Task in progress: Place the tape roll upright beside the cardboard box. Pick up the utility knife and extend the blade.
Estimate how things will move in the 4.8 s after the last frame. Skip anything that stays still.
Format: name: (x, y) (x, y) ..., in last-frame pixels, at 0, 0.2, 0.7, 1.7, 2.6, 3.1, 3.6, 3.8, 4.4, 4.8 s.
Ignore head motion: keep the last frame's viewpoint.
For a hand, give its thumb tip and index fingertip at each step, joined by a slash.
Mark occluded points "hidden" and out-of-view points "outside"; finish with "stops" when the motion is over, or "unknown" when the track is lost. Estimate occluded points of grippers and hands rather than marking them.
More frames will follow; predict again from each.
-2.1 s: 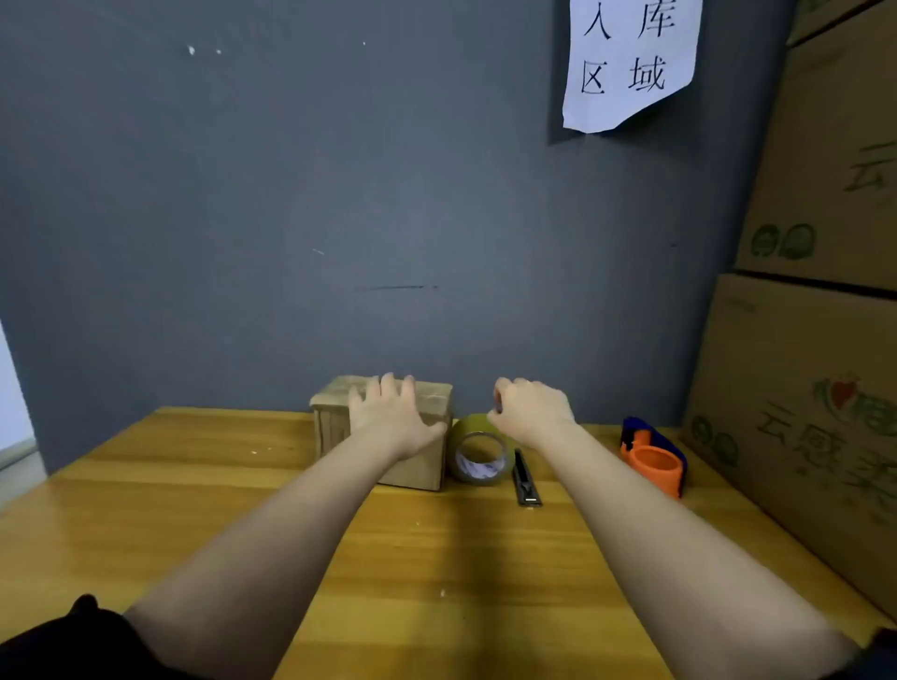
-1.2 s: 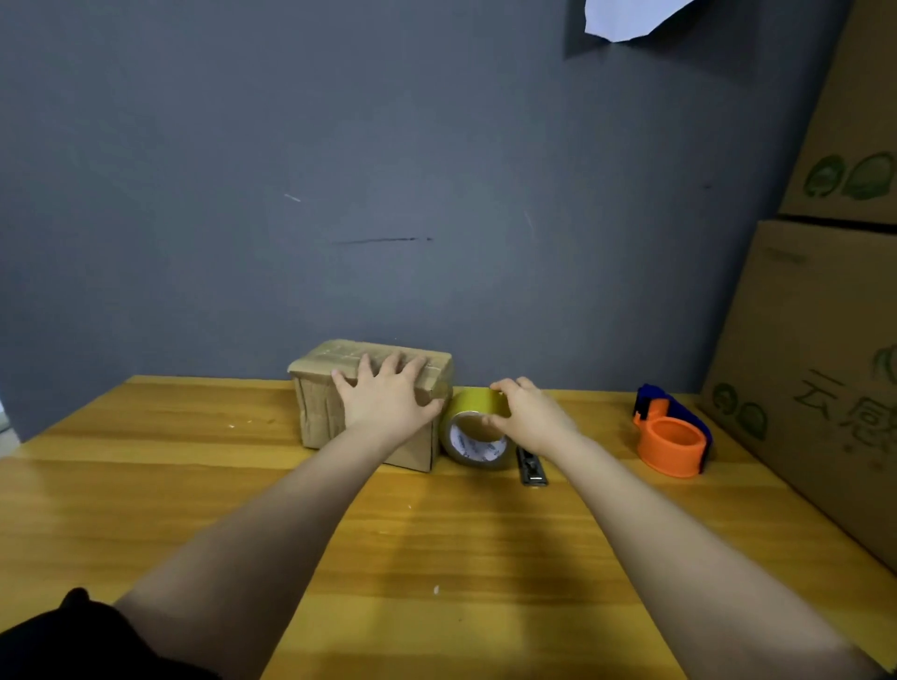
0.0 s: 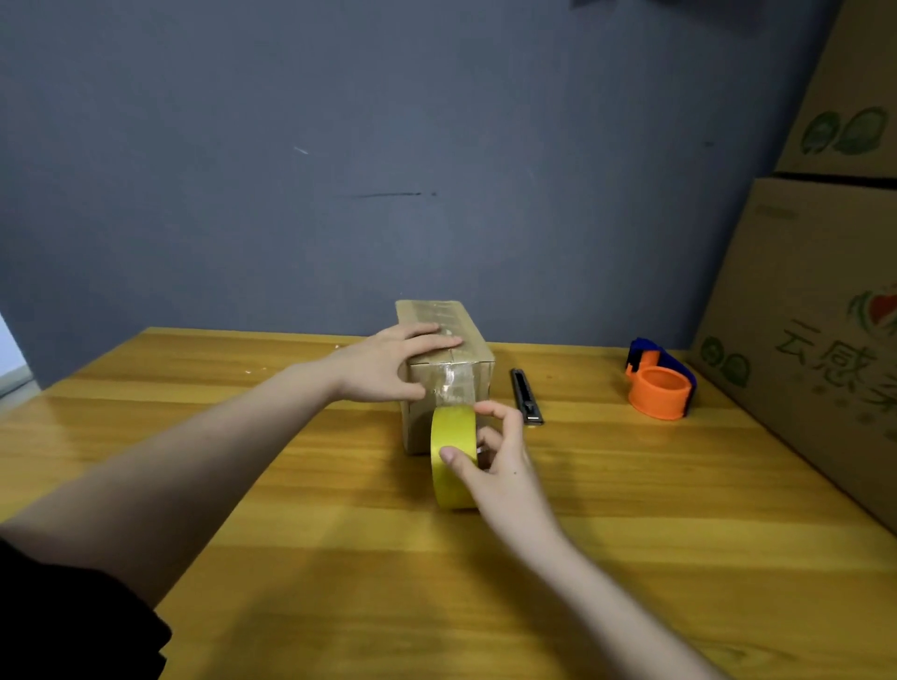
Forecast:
black and silver utility knife: (526, 397) (526, 397) (526, 397) (533, 395) (572, 434) (569, 437) (571, 453) (563, 450) (568, 458) (574, 455)
left hand: (422, 392)/(460, 336) (424, 388)/(463, 338) (425, 334)/(461, 340) (523, 386)/(532, 395) (556, 418)/(577, 419) (559, 434)/(574, 426) (556, 436)/(567, 421) (548, 428)/(564, 423) (552, 427)/(570, 422) (560, 435)/(574, 430)
right hand: (441, 448)/(468, 409) (433, 449)/(463, 415) (436, 455)/(460, 422) (562, 399)/(549, 399) (564, 459)/(557, 445) (572, 444)/(564, 468) (561, 460)/(546, 446) (561, 455)/(544, 452) (559, 451)/(545, 450) (572, 445)/(563, 459)

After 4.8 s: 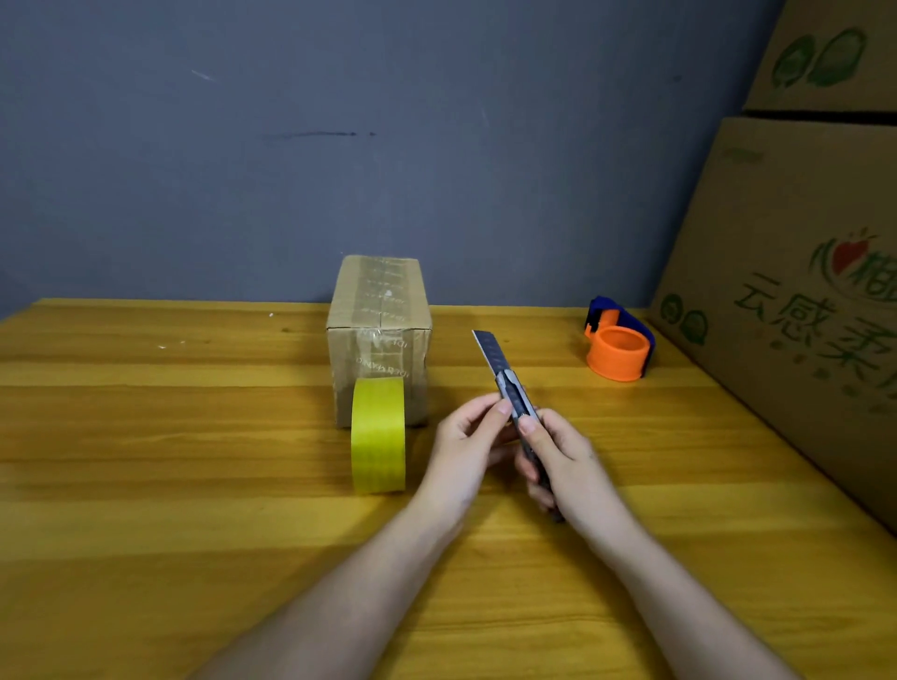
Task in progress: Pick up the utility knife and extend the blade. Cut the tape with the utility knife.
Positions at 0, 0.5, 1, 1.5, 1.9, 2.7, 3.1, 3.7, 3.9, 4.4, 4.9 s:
black and silver utility knife: (523, 428) (523, 433) (521, 434) (532, 421) (478, 385) (450, 395) (450, 397) (433, 386) (432, 384) (446, 384) (484, 388)
left hand: (509, 406)/(525, 400) (503, 404)/(519, 402) (500, 400)/(518, 399) (511, 402)/(531, 387) (413, 371)/(438, 365) (384, 387)/(362, 302) (385, 391)/(360, 307) (383, 391)/(357, 307) (383, 390)/(357, 307) (384, 391)/(357, 307) (382, 392)/(347, 305)
right hand: (522, 416)/(512, 433) (510, 428)/(492, 421) (504, 439)/(486, 413) (521, 404)/(504, 414) (475, 370)/(455, 381) (444, 379)/(427, 387) (447, 405)/(459, 395) (422, 386)/(432, 362) (423, 385)/(435, 363) (455, 399)/(473, 382) (480, 390)/(487, 371)

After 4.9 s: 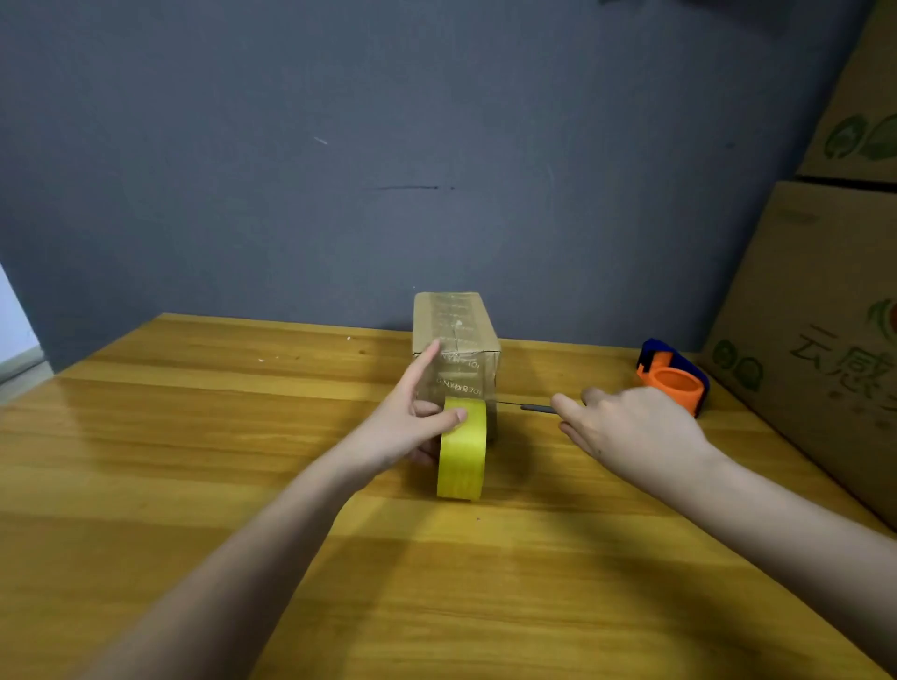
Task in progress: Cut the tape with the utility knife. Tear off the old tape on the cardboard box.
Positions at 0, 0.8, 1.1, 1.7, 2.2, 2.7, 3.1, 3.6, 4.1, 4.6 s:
yellowish packing tape roll: (461, 449) (530, 460) (573, 479) (594, 468) (595, 467) (604, 474) stops
black and silver utility knife: (563, 411) (639, 490) (694, 501) (697, 502) (695, 496) (704, 517) stops
left hand: (471, 408)/(442, 334) (551, 435)/(551, 412) (622, 548)/(621, 504) (653, 466)/(648, 434) (663, 486)/(642, 443) (476, 349)/(493, 341) (429, 354)/(458, 316) (427, 357)/(458, 331) stops
right hand: (555, 414)/(559, 398) (611, 473)/(616, 465) (673, 501)/(682, 476) (675, 495)/(695, 482) (685, 483)/(701, 476) (532, 381)/(521, 382) (476, 389)/(480, 365) (477, 384)/(474, 367) (465, 379)/(473, 372) (455, 377)/(460, 379)

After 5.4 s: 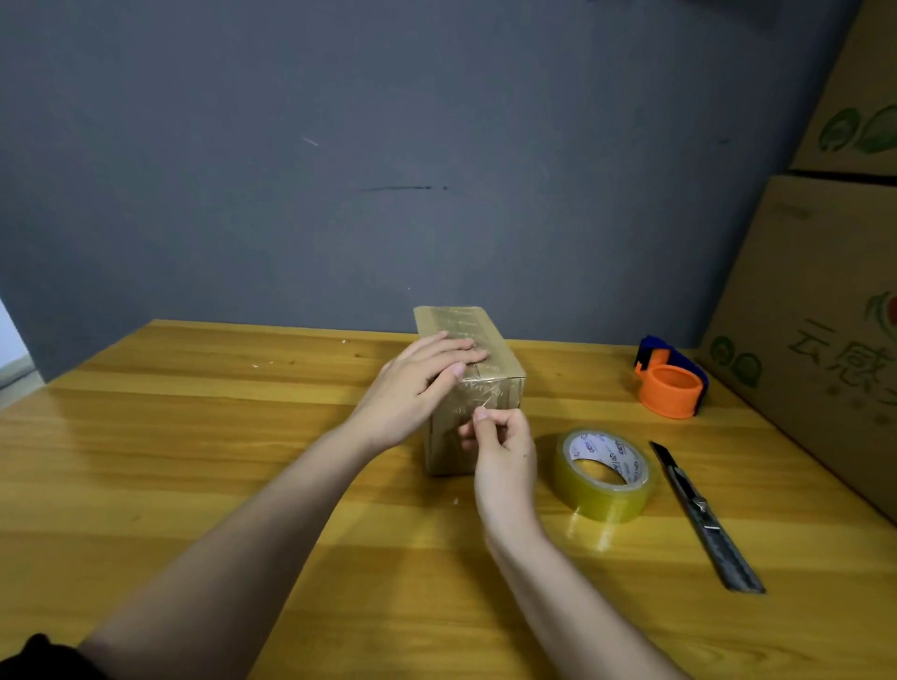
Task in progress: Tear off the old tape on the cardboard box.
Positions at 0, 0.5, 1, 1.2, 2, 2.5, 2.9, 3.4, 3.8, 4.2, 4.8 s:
left hand: (461, 360)/(485, 347) (456, 355)/(481, 348) (477, 380)/(485, 349) (476, 385)/(486, 348) (479, 393)/(484, 349) (488, 373)/(485, 350) (491, 399)/(484, 348) (478, 408)/(481, 348) (472, 378)/(478, 349) (478, 409)/(476, 350) (466, 375)/(475, 352)
right hand: (479, 409)/(473, 418) (483, 397)/(486, 428) (483, 401)/(486, 437) (484, 402)/(485, 436) (528, 369)/(536, 362) (493, 379)/(486, 348) (488, 402)/(487, 347) (482, 400)/(489, 348) (486, 377)/(488, 351) (476, 413)/(488, 347) (476, 375)/(486, 353)

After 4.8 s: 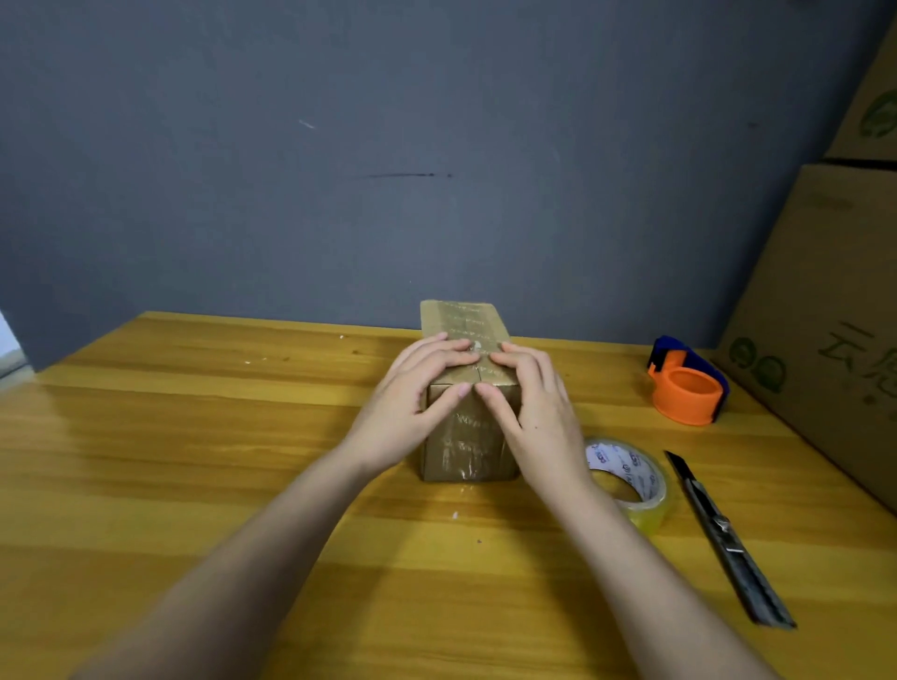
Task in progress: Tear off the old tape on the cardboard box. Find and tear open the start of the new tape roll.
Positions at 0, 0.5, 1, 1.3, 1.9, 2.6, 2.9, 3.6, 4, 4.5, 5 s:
small taped cardboard box: (468, 390) (468, 389) (467, 389) (465, 389) (469, 390) (463, 385) (453, 381) stops
yellowish packing tape roll: (622, 487) (622, 487) (622, 487) (622, 487) (622, 487) (622, 487) (622, 487) (622, 487) (624, 484) (617, 452) (601, 449)
left hand: (468, 381)/(478, 354) (471, 414)/(477, 351) (464, 382)/(479, 353) (464, 386)/(471, 352) (470, 431)/(470, 351) (474, 424)/(426, 356) (449, 417)/(421, 358) (541, 449)/(546, 428) (635, 531)/(617, 475) (641, 492)/(627, 462) (590, 433)/(630, 430)
right hand: (478, 381)/(490, 355) (474, 407)/(494, 350) (477, 387)/(492, 351) (471, 385)/(490, 351) (471, 427)/(491, 348) (470, 407)/(504, 335) (464, 394)/(481, 341) (579, 394)/(569, 399) (633, 426)/(633, 413) (644, 417)/(613, 400) (620, 436)/(626, 385)

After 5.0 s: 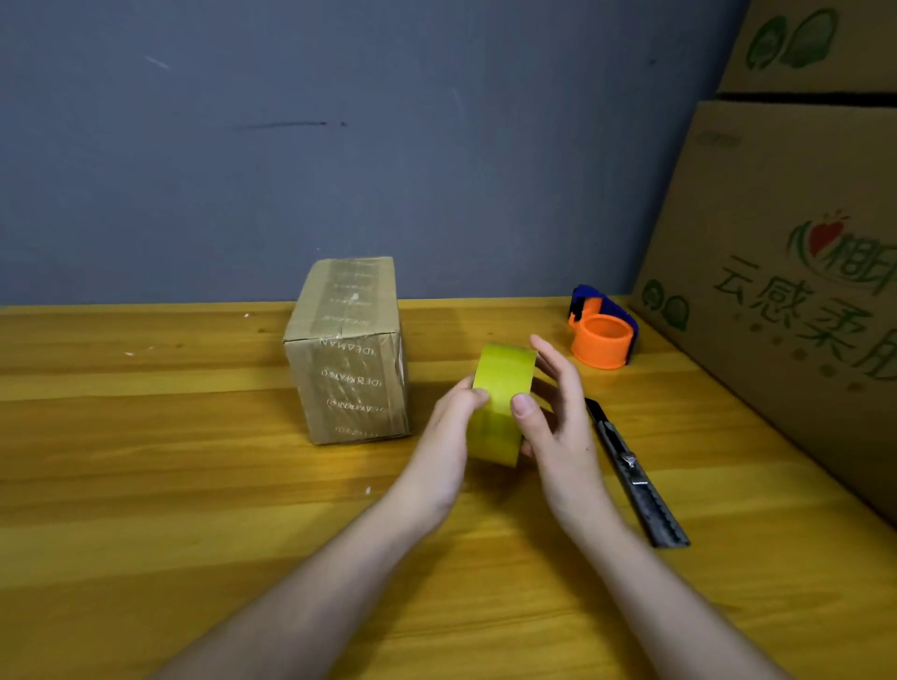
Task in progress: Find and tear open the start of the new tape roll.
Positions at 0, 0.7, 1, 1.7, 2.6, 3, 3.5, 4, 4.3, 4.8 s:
left hand: (491, 389)/(530, 381) (495, 390)/(533, 378) (499, 398)/(537, 385) (483, 390)/(529, 387) (491, 397)/(536, 382) (498, 418)/(531, 377) (497, 407)/(532, 377) (496, 402)/(526, 377) (493, 422)/(504, 376) (535, 437)/(509, 388)

